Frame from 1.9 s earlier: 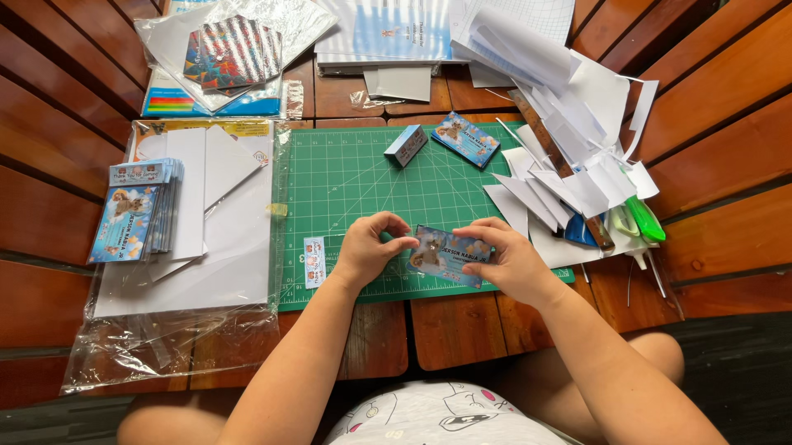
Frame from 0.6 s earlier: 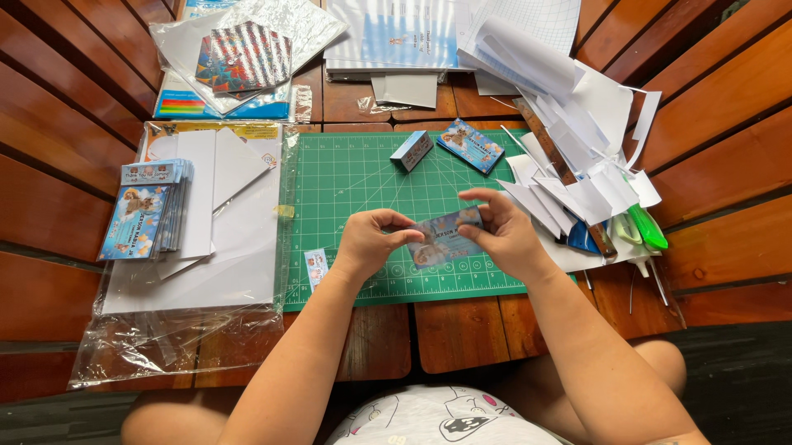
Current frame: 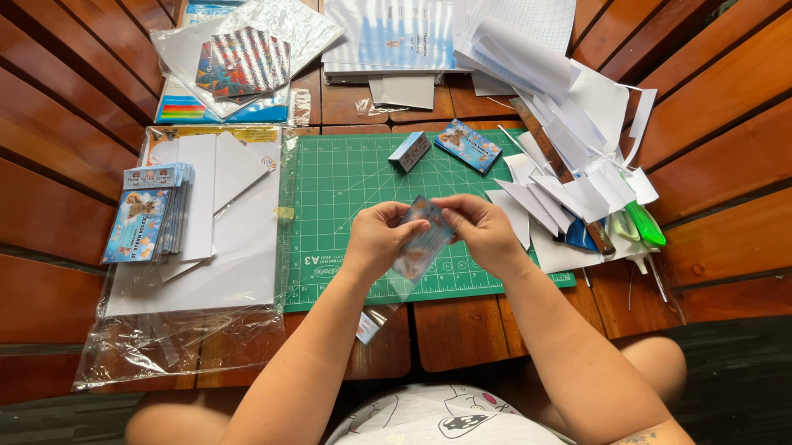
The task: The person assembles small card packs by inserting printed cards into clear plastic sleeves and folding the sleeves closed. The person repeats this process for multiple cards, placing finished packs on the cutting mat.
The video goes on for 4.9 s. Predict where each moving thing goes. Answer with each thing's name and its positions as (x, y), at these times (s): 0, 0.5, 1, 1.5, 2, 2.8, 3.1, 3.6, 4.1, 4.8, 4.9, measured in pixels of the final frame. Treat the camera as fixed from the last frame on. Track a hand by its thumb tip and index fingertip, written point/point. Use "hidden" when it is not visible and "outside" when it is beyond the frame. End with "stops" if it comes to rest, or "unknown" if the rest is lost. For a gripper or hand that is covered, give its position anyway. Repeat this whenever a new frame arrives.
blue printed card with black back: (423, 239) (416, 242) (409, 261) (415, 250) (415, 254) (413, 252) (409, 212) (394, 224) stops
clear plastic sleeve with blue header: (402, 269) (402, 271) (407, 270) (413, 259) (412, 261) (411, 259) (407, 213) (396, 227) stops
left hand: (431, 226)/(424, 215) (431, 259)/(420, 253) (434, 257)/(421, 251) (427, 266)/(419, 260) (427, 264)/(421, 259) (428, 261)/(418, 256) (401, 225)/(409, 208) (372, 237)/(396, 228) (398, 269)/(405, 247) (398, 276)/(407, 247) (397, 278)/(406, 247)
right hand: (444, 210)/(436, 201) (434, 227)/(438, 209) (427, 237)/(428, 224) (433, 230)/(433, 213) (430, 227)/(431, 217) (429, 222)/(422, 182) (438, 203)/(438, 190) (419, 258)/(414, 258) (406, 294)/(399, 283) (402, 294)/(398, 290) (399, 295)/(398, 293)

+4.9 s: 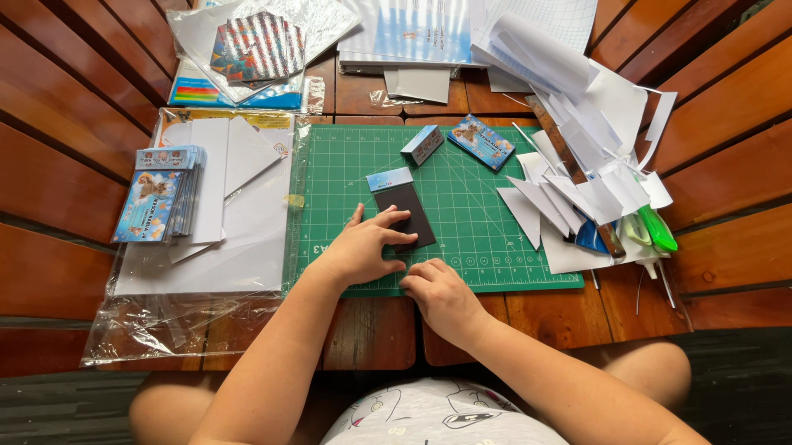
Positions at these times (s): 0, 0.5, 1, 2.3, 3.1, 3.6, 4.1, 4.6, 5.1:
left hand: (405, 271)/(415, 240) (403, 277)/(414, 239) (403, 278)/(414, 240) (401, 279)/(412, 243) (416, 264)/(409, 258) (415, 278)/(401, 248) (402, 244)/(391, 242) (399, 243)/(384, 236) (400, 243)/(382, 229)
right hand: (406, 288)/(404, 286) (408, 289)/(408, 293) (422, 284)/(422, 281) (602, 204)/(597, 207) (616, 169)/(613, 150) (423, 244)/(426, 241) (426, 237)/(427, 234) (425, 234)/(435, 214) (427, 231)/(439, 199)

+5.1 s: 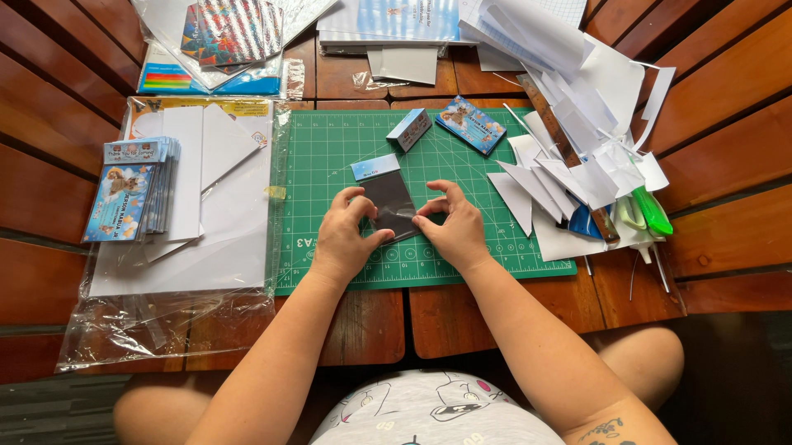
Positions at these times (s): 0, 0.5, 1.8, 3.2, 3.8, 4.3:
left hand: (390, 234)/(370, 220) (390, 233)/(382, 225) (388, 222)/(386, 221) (392, 225)/(381, 218) (394, 223)/(390, 221) (392, 223)/(393, 209)
right hand: (417, 222)/(428, 188) (417, 221)/(424, 187) (419, 222)/(393, 192) (415, 213)/(418, 209) (431, 226)/(427, 197) (429, 228)/(425, 212)

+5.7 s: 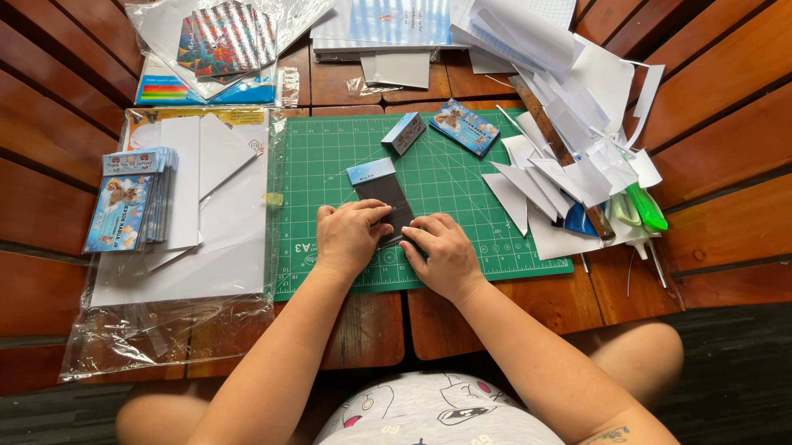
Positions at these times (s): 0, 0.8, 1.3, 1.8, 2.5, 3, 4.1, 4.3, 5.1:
left hand: (388, 227)/(389, 211) (389, 226)/(389, 210) (385, 227)/(381, 210) (381, 245)/(392, 224) (381, 243)/(388, 222) (381, 243)/(389, 221) (380, 243)/(390, 223) (380, 243)/(390, 224) (386, 226)/(385, 211)
right hand: (403, 240)/(402, 230) (399, 245)/(398, 230) (401, 239)/(398, 228) (396, 241)/(396, 212) (420, 221)/(419, 204) (410, 200)/(396, 202) (400, 206)/(397, 207) (402, 201)/(401, 203) (406, 201)/(409, 206)

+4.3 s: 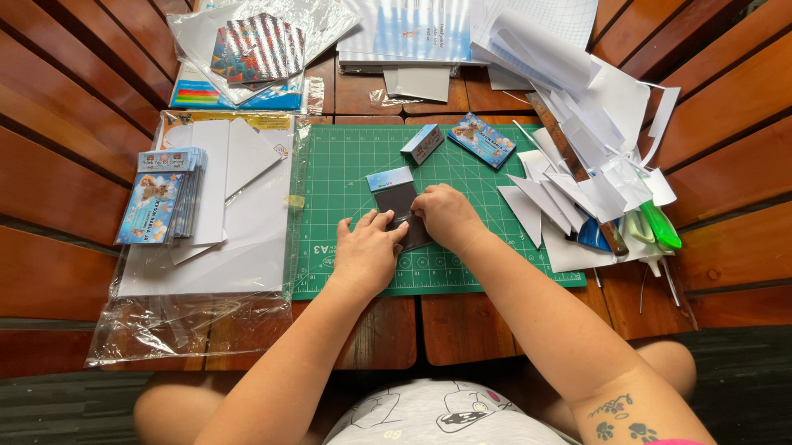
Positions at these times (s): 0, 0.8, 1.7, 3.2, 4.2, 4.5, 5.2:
blue printed card with black back: (403, 216) (402, 217) (401, 219) (407, 211) (400, 219) (401, 223) (389, 242)
clear plastic sleeve with blue header: (400, 209) (399, 210) (399, 212) (403, 203) (397, 210) (400, 215) (389, 234)
left hand: (396, 248)/(407, 230) (403, 232)/(402, 218) (408, 235)/(411, 206) (420, 234)/(429, 215) (441, 289)/(447, 253) (405, 271)/(406, 253) (396, 242)/(397, 231)
right hand: (418, 209)/(417, 210) (423, 208)/(426, 213) (424, 217)/(421, 213) (446, 236)/(443, 225) (390, 194)/(386, 175) (394, 197)/(394, 182) (396, 200)/(386, 191)

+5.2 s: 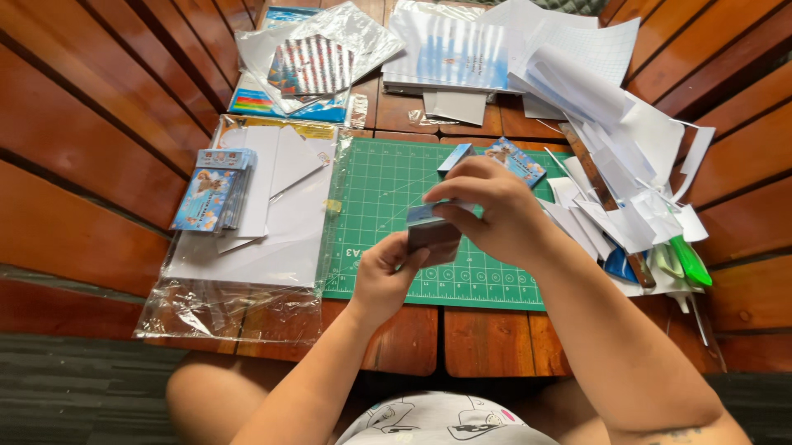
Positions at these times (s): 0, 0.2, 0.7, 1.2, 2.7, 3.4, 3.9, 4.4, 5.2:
blue printed card with black back: (433, 242) (326, 230) (211, 183) stops
clear plastic sleeve with blue header: (433, 235) (326, 218) (213, 175) stops
empty clear plastic sleeve: hidden hidden hidden (284, 248) (453, 230) (444, 236) (422, 218) stops
left hand: (429, 249)/(431, 239) (316, 231)/(308, 216) (241, 196)/(214, 176) (295, 259)/(285, 246) (399, 222)/(387, 229) (395, 223)/(384, 221) (372, 194)/(372, 192) (452, 236)/(459, 217) (474, 237)/(478, 212)
right hand: (435, 209)/(427, 199) (471, 220)/(469, 210) (489, 272)/(486, 265) (486, 273)/(485, 269) (511, 237)/(528, 242) (498, 244)/(509, 242) (471, 223)/(481, 216) (508, 225)/(514, 216) (505, 228)/(507, 226)

